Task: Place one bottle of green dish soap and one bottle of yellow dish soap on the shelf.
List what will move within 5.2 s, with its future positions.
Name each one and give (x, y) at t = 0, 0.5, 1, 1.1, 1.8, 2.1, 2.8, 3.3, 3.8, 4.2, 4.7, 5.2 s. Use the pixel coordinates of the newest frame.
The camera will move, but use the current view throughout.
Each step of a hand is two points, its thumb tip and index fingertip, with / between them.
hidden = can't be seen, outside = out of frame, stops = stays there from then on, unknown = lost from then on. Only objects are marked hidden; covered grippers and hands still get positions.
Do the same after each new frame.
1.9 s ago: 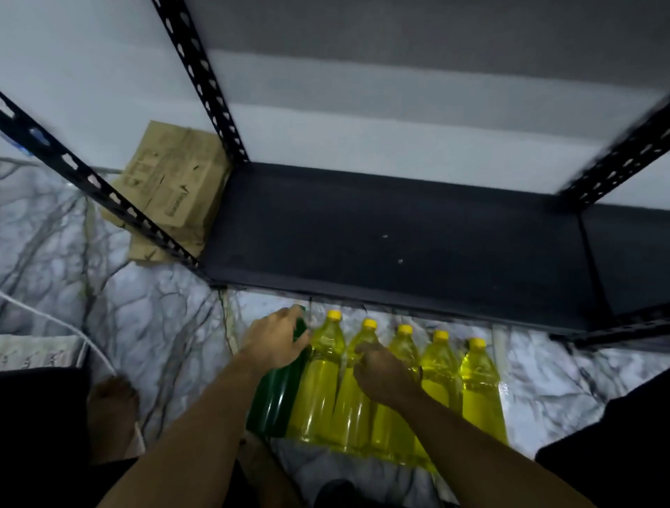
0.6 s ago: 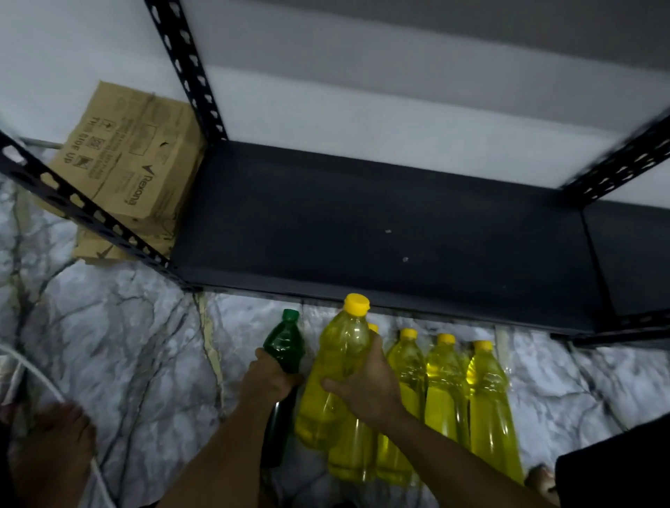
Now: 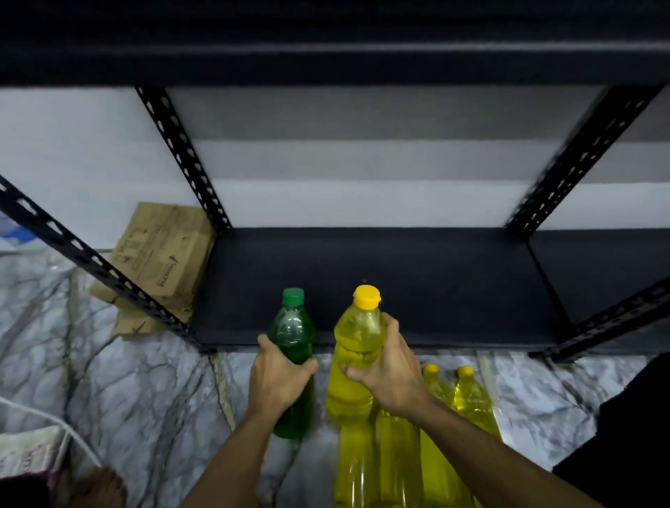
green dish soap bottle: (293, 363) (368, 302) hidden hidden outside outside outside outside outside outside outside outside
yellow dish soap bottle: (356, 354) (450, 277) outside hidden outside outside outside outside outside outside outside outside
left hand: (316, 360)/(278, 345) (396, 300)/(330, 259) unknown
right hand: (340, 369)/(376, 312) (445, 306)/(508, 211) unknown

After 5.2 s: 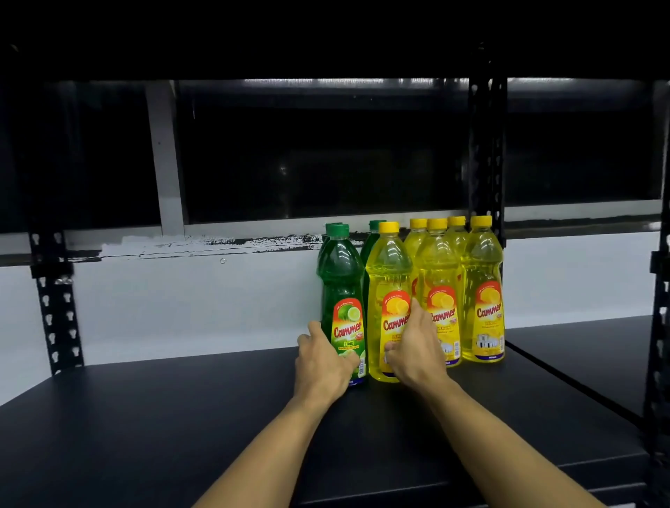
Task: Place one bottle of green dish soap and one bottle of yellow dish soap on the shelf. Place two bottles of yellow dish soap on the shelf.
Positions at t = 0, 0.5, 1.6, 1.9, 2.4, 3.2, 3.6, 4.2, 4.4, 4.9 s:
green dish soap bottle: (341, 304) (342, 299) (344, 298) (352, 292) stops
yellow dish soap bottle: (389, 303) (390, 297) (389, 294) (385, 278) stops
left hand: (354, 351)/(325, 328) (358, 344)/(328, 322) (355, 345)/(314, 317) (343, 365)/(311, 333) outside outside outside outside outside outside
right hand: (387, 342)/(416, 295) (392, 336)/(415, 291) (390, 345)/(417, 296) (391, 359)/(402, 324) outside outside outside outside outside outside

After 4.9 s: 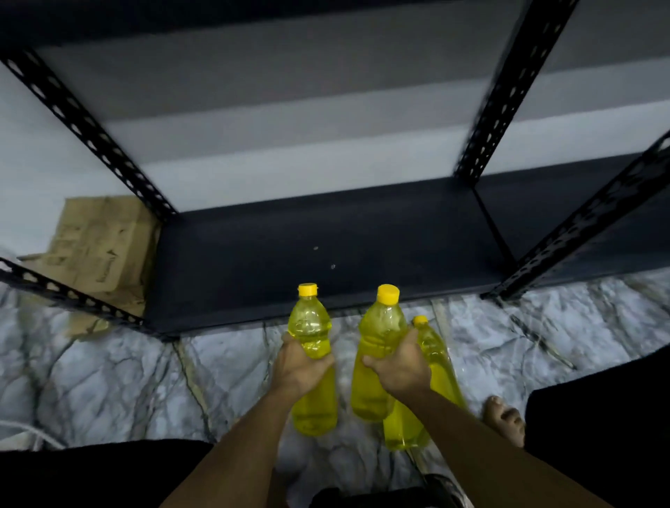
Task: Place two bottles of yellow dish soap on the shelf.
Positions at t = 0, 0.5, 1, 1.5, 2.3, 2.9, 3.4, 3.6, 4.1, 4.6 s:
yellow dish soap bottle: (312, 359) (341, 279) hidden hidden hidden hidden hidden hidden hidden hidden
yellow dish soap bottle: (378, 353) (450, 246) hidden hidden hidden hidden hidden hidden hidden hidden
left hand: (332, 354)/(307, 349) (365, 289)/(321, 249) unknown
right hand: (361, 357)/(397, 336) (408, 256)/(467, 209) unknown

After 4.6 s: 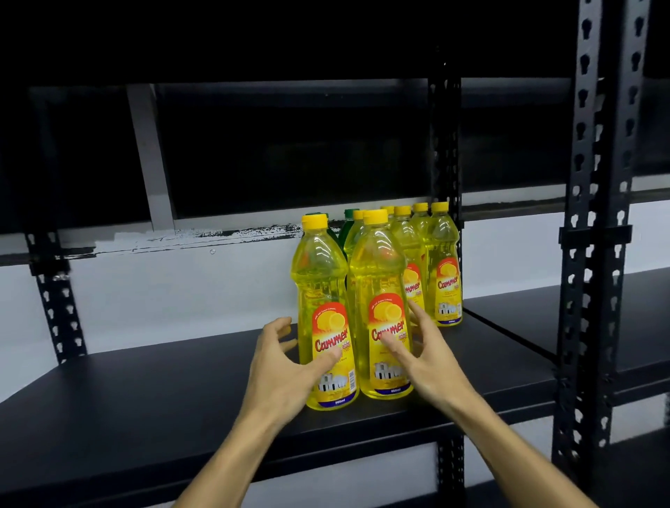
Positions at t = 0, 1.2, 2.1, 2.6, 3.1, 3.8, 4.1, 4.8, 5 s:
yellow dish soap bottle: (323, 312) (408, 279) (412, 273) (411, 272) (416, 255) stops
yellow dish soap bottle: (381, 305) (459, 273) stops
left hand: (338, 347)/(292, 313) (430, 313)/(394, 287) (433, 312)/(397, 286) (437, 313)/(394, 290) (423, 386)/(416, 369) outside outside outside outside
right hand: (379, 334)/(405, 295) (451, 311)/(463, 287) (452, 310)/(461, 286) (451, 310)/(462, 298) (475, 359)/(477, 343) outside outside outside outside

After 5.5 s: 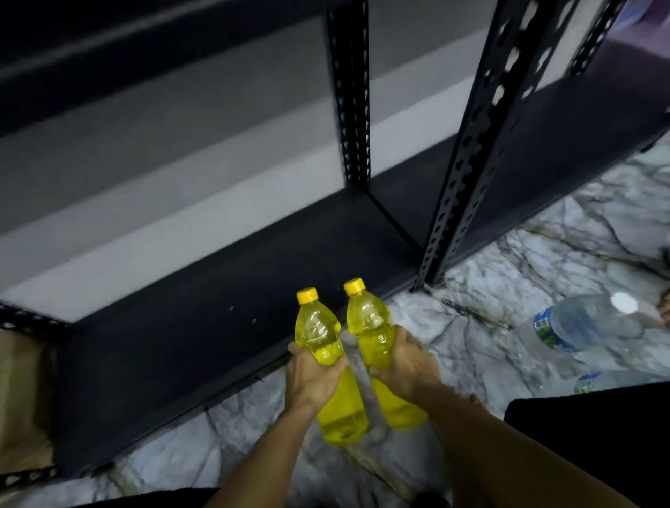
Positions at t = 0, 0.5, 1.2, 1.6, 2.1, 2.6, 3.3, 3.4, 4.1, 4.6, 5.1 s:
left hand: (345, 354)/(306, 351) (307, 302)/(242, 284) unknown
right hand: (366, 363)/(391, 333) (341, 310)/(371, 243) unknown

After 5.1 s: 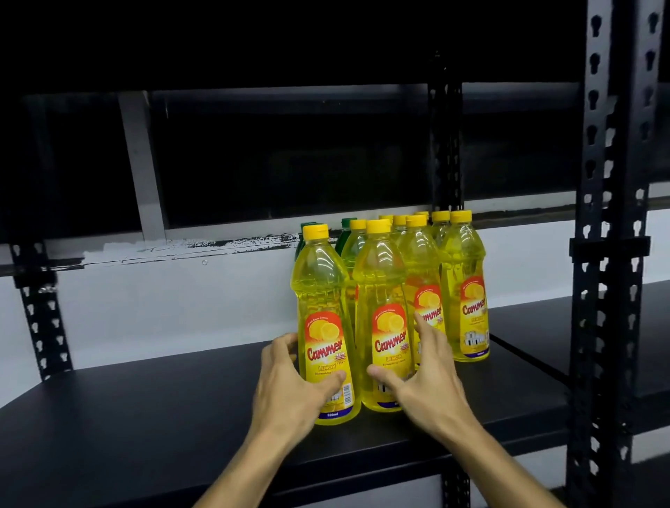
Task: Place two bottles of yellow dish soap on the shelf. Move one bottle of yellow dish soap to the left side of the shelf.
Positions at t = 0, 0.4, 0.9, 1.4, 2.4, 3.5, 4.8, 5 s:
yellow dish soap bottle: (325, 325) (328, 315) (326, 307) (326, 304) (323, 304) (249, 326) (138, 347) (139, 339)
yellow dish soap bottle: (383, 316) (379, 306) (375, 300) stops
left hand: (344, 367)/(301, 330) (348, 353)/(310, 332) (344, 340)/(307, 324) (343, 338)/(305, 321) (187, 402)/(171, 385) (103, 433)/(96, 419) (88, 395)/(76, 386) (191, 391)/(103, 381)
right hand: (372, 362)/(415, 306) (375, 345)/(402, 295) (370, 339)/(393, 296) (367, 340)/(394, 298) (316, 339)/(333, 299) (216, 360)/(284, 301) (217, 391)/(232, 367) (211, 401)/(228, 377)

